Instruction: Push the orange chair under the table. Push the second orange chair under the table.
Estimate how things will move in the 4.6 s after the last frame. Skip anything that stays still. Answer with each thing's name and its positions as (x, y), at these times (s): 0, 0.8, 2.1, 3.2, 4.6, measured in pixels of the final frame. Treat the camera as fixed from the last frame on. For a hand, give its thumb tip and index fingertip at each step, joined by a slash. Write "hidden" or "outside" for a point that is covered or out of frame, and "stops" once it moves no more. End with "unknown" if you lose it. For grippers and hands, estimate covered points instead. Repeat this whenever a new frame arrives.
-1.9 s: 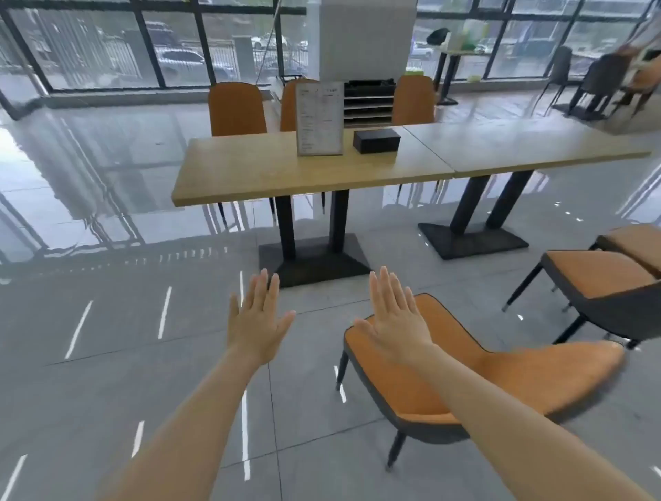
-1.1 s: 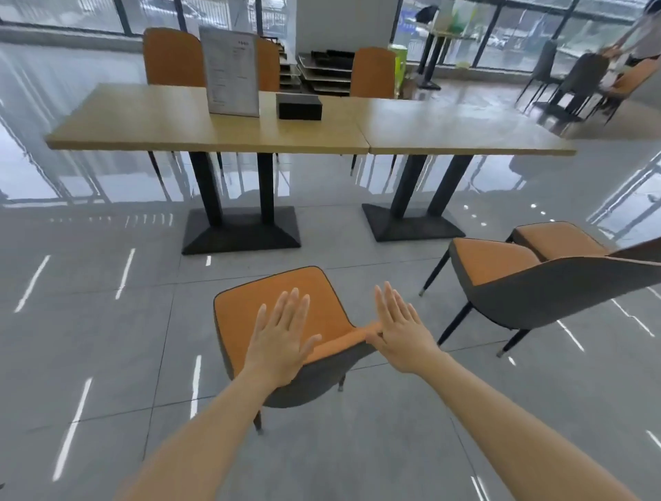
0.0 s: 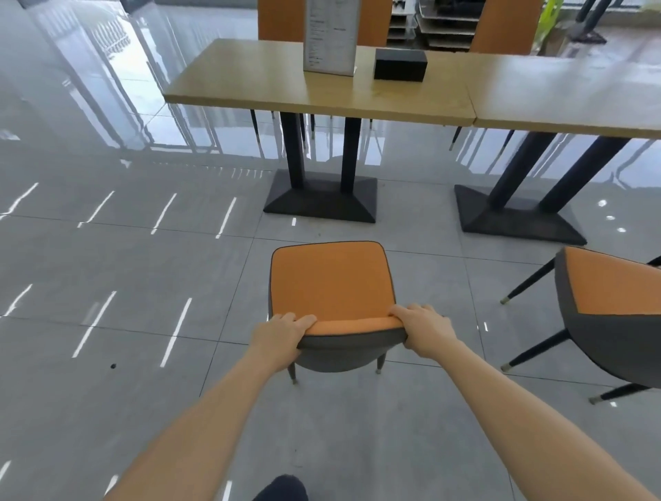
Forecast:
orange chair with grey back: (335, 305) (291, 203) (276, 135) outside outside
orange chair with grey back: (615, 310) (615, 310) (615, 310) (615, 310) outside
left hand: (301, 337)/(314, 312) (256, 215)/(270, 202) (246, 142)/(262, 138) (468, 171)/(490, 144) outside
right hand: (411, 332)/(392, 318) (340, 215)/(327, 211) (314, 147)/(306, 146) (493, 202)/(550, 179) outside

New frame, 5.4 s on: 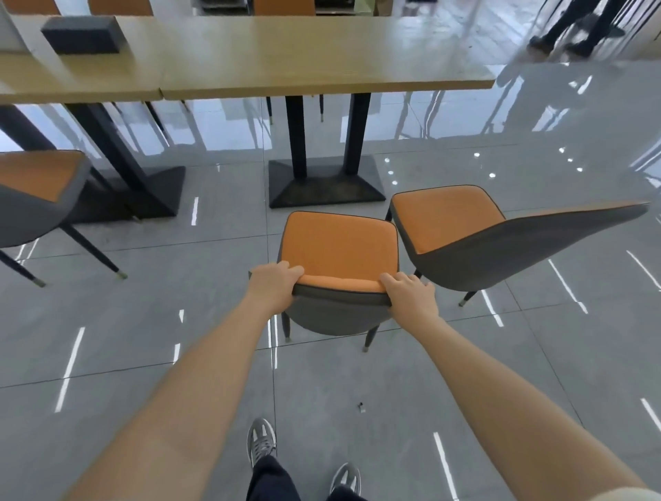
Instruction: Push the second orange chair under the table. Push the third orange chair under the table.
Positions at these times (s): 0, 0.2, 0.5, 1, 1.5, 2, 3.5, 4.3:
orange chair with grey back: (339, 274) (336, 273) (325, 267) (302, 225) (284, 181) (280, 168) (272, 175) (272, 175)
left hand: (294, 284)/(293, 277) (295, 287)/(293, 282) (291, 280)/(288, 273) (265, 221)/(276, 210) (244, 153)/(253, 150) (238, 131)/(247, 128) (503, 207)/(507, 169) (560, 229)/(561, 210)
right hand: (397, 298)/(386, 285) (399, 295)/(386, 287) (388, 274)/(376, 268) (349, 210)/(341, 205) (317, 147)/(309, 144) (303, 128)/(297, 123) (513, 214)/(558, 171) (607, 228)/(598, 195)

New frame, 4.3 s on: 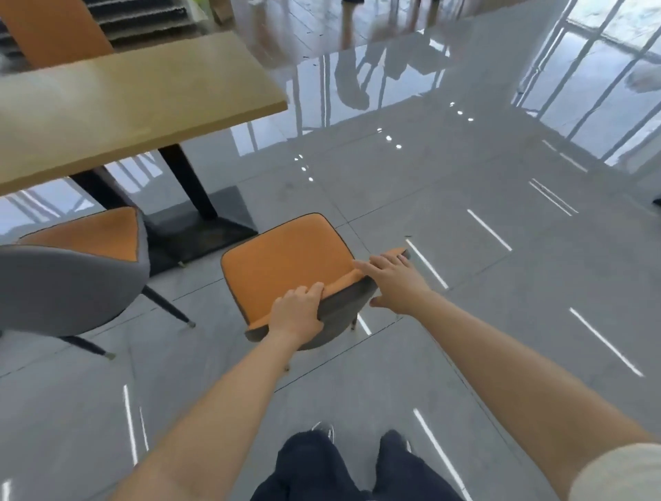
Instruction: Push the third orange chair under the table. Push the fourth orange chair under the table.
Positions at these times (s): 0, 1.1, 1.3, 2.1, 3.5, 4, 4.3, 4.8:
orange chair with grey back: (302, 281) (260, 258) (245, 246) (220, 219) (207, 210) stops
left hand: (319, 314)/(320, 286) (235, 261)/(232, 250) (201, 239)/(205, 229) (179, 195)/(180, 184) (281, 54)/(262, 47) (267, 1)/outside outside outside
right hand: (368, 297)/(352, 257) (290, 229)/(278, 228) (260, 209)/(249, 210) (231, 170)/(223, 169) (304, 46)/(294, 33) outside outside outside

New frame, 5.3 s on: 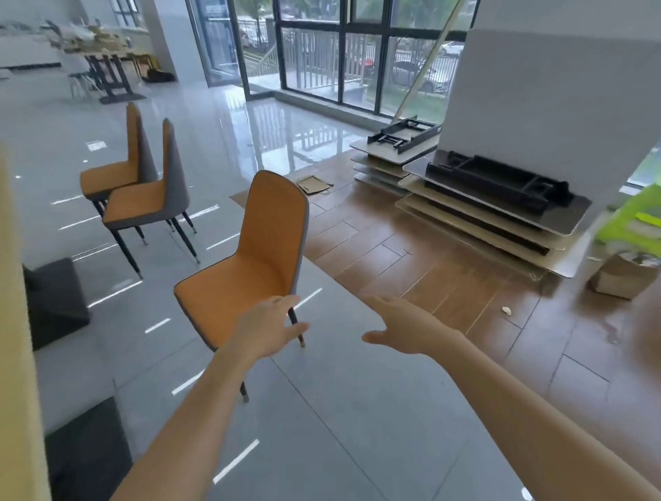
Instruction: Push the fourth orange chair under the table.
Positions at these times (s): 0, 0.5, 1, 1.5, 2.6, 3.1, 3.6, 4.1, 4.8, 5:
orange chair with grey back: (253, 269) (253, 269) (253, 269) (253, 269) (248, 268) (207, 302) (161, 344) (153, 351) (126, 489) (126, 489)
left hand: (310, 317)/(300, 291) (316, 211)/(300, 203) (267, 173)/(250, 171) (235, 170)/(216, 175) (288, 209)/(277, 213) (248, 238)/(233, 241) (199, 270)/(182, 275) (194, 281)/(173, 286) (159, 194)/(128, 194) (163, 168)/(136, 163)
right hand: (360, 333)/(357, 290) (349, 199)/(337, 180) (283, 160)/(267, 151) (244, 158)/(223, 155) (257, 191)/(256, 199) (222, 216)/(219, 224) (172, 243)/(163, 255) (171, 251)/(159, 262) (163, 188)/(137, 180) (168, 162)/(146, 150)

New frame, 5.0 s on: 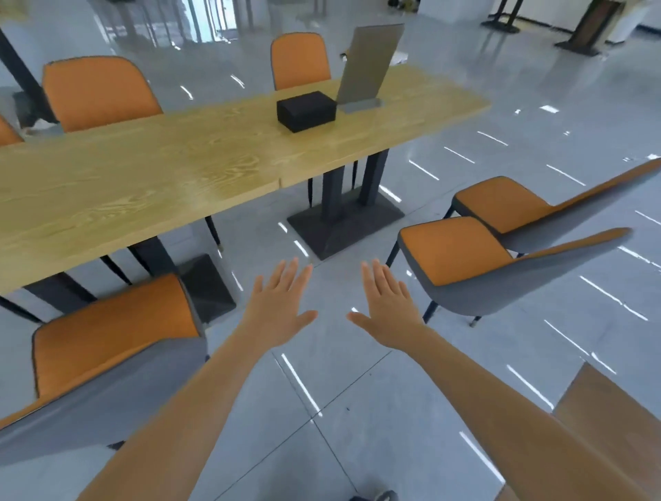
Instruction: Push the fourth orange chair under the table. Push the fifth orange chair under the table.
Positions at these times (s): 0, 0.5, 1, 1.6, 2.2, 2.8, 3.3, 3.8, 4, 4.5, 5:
orange chair with grey back: (475, 263) (475, 263) (475, 263) (476, 266) (441, 252) (395, 221) (389, 215) stops
left hand: (316, 304)/(306, 258) (531, 286)/(524, 243) (583, 266)/(569, 233) (569, 264)/(562, 257) (533, 244)/(521, 226) (445, 200)/(439, 186) (449, 192)/(434, 181) (535, 161)/(515, 153) (589, 160)/(565, 150) (634, 188)/(618, 176) (627, 185)/(613, 172)
right hand: (346, 308)/(366, 259) (569, 289)/(595, 249) (620, 255)/(630, 221) (606, 256)/(585, 242) (558, 214)/(542, 210) (478, 186)/(467, 178) (475, 180)/(462, 171) (542, 154)/(530, 145) (588, 155)/(574, 143) (655, 179)/(634, 168) (642, 169)/(629, 168)

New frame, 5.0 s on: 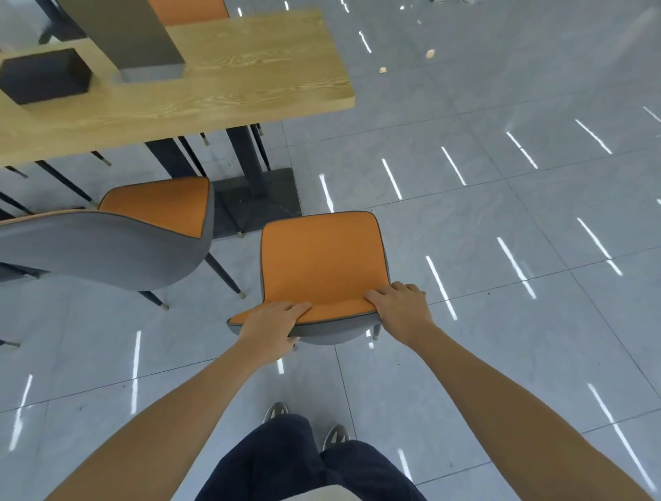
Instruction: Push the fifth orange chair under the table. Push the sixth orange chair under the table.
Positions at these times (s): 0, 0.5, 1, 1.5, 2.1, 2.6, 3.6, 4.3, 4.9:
orange chair with grey back: (324, 279) (327, 269) (307, 245) (286, 211) (289, 210) (295, 207) stops
left hand: (303, 328)/(311, 294) (319, 306)/(327, 271) (274, 261)/(285, 231) (248, 198)/(256, 174) (247, 198)/(246, 176) (151, 247)/(136, 214) outside outside outside
right hand: (385, 305)/(369, 294) (396, 294)/(383, 269) (353, 252)/(336, 234) (314, 180)/(305, 172) (308, 186)/(307, 173) (227, 222)/(241, 181) outside (39, 242)/(43, 205) (58, 239)/(59, 220)

